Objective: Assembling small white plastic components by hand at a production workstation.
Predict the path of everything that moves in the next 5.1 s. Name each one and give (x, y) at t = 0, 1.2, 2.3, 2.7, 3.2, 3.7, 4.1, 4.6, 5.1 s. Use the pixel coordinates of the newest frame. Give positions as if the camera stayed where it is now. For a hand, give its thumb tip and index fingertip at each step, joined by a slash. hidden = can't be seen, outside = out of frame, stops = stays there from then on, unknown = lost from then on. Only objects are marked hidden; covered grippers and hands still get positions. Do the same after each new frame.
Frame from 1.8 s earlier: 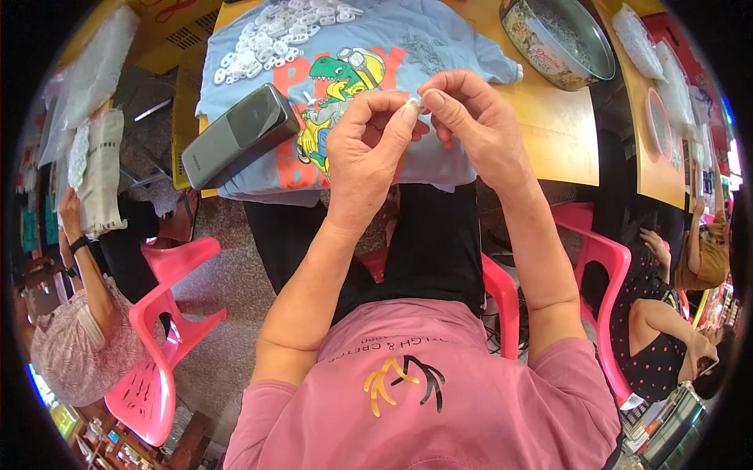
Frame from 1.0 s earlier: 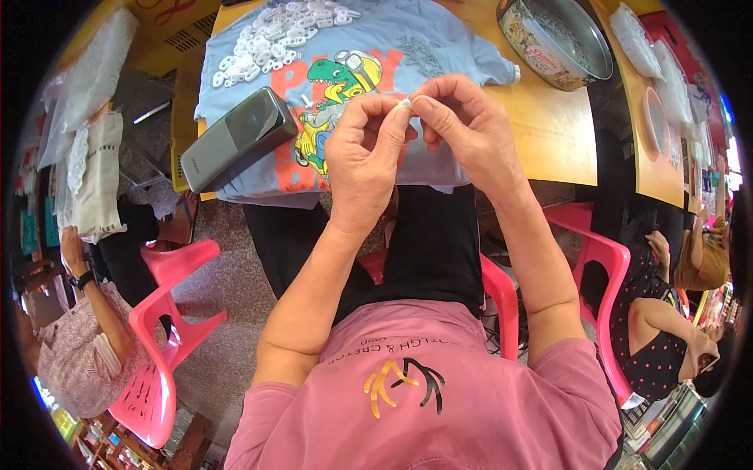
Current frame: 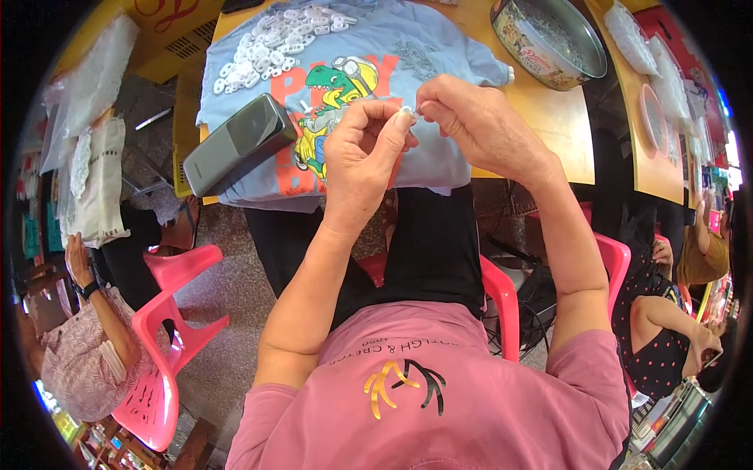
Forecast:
white plastic clip half with metal spring: (408, 113) (406, 109) (406, 103) (411, 105) (419, 111) (415, 112) (408, 107) (386, 105) (395, 105)
left hand: (406, 117)/(404, 116) (405, 115)/(404, 113) (405, 109)/(406, 109) (408, 109)/(408, 111) (417, 117)/(413, 120) (413, 120)/(409, 123) (406, 112)/(405, 117) (378, 110)/(381, 109) (389, 111)/(388, 110)
right hand: (433, 105)/(433, 99) (424, 113)/(425, 107) (428, 105)/(425, 105) (432, 97)/(437, 94) (438, 105)/(442, 103) (423, 110)/(428, 109) (419, 107)/(423, 106) (304, 46)/(297, 39) (326, 38)/(322, 31)

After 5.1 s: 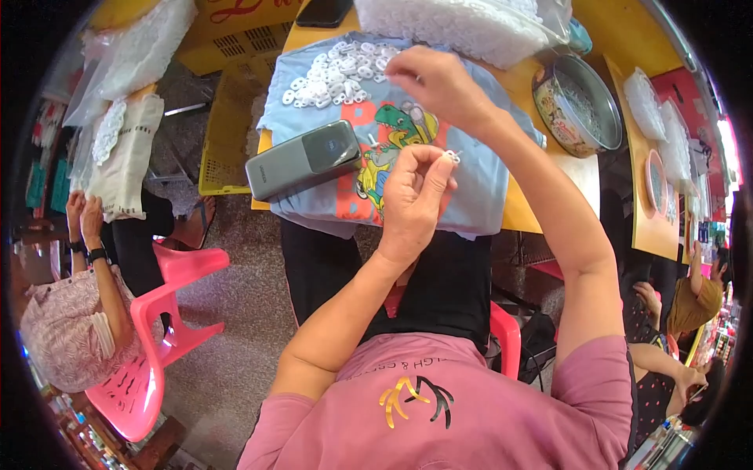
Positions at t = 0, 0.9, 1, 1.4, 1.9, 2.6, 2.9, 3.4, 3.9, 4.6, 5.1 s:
white plastic clip half with metal spring: (453, 157) (451, 161) (451, 160) (455, 162) (453, 162) (454, 161) (457, 162) (456, 161) (456, 157) (458, 176) (450, 183)
white plastic clip half with holes: hidden (468, 149) (469, 149) (468, 152) (467, 153) (464, 156) (463, 158) (460, 157) (462, 153) (463, 168) (453, 172)
left hand: (449, 162)/(445, 161) (446, 164)/(444, 161) (448, 164)/(445, 162) (454, 167)/(449, 164) (454, 166)/(449, 164) (456, 166)/(449, 166) (457, 166)/(450, 167) (453, 165)/(448, 167) (453, 162)/(455, 159) (443, 171)/(451, 149) (435, 178)/(474, 144)
right hand: (397, 81)/(394, 73) (488, 148)/(469, 137) (489, 149)/(469, 138) (484, 152)/(468, 140) (483, 157)/(469, 143) (473, 165)/(464, 148) (474, 166)/(466, 147) (466, 167)/(461, 150) (475, 158)/(465, 142) (485, 167)/(463, 150) (469, 174)/(443, 160)

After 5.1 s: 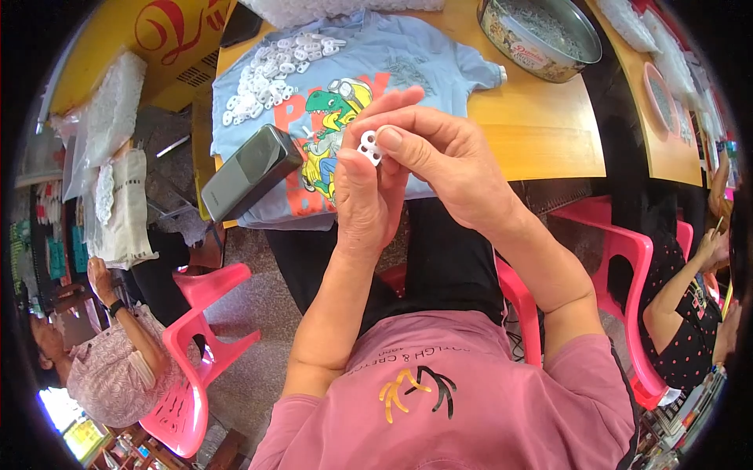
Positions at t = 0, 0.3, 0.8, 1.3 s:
white plastic clip half with metal spring: (369, 154) (369, 146) (376, 119) (174, 108)
white plastic clip half with holes: (369, 141) (368, 141) (376, 117) (174, 106)
left hand: (332, 158)/(397, 101) (345, 163)/(393, 111) (327, 140)/(362, 85) (335, 116)/(367, 88)
right hand: (386, 137)/(360, 131) (384, 142)/(358, 136) (388, 102)/(365, 104) (171, 57)/(185, 38)

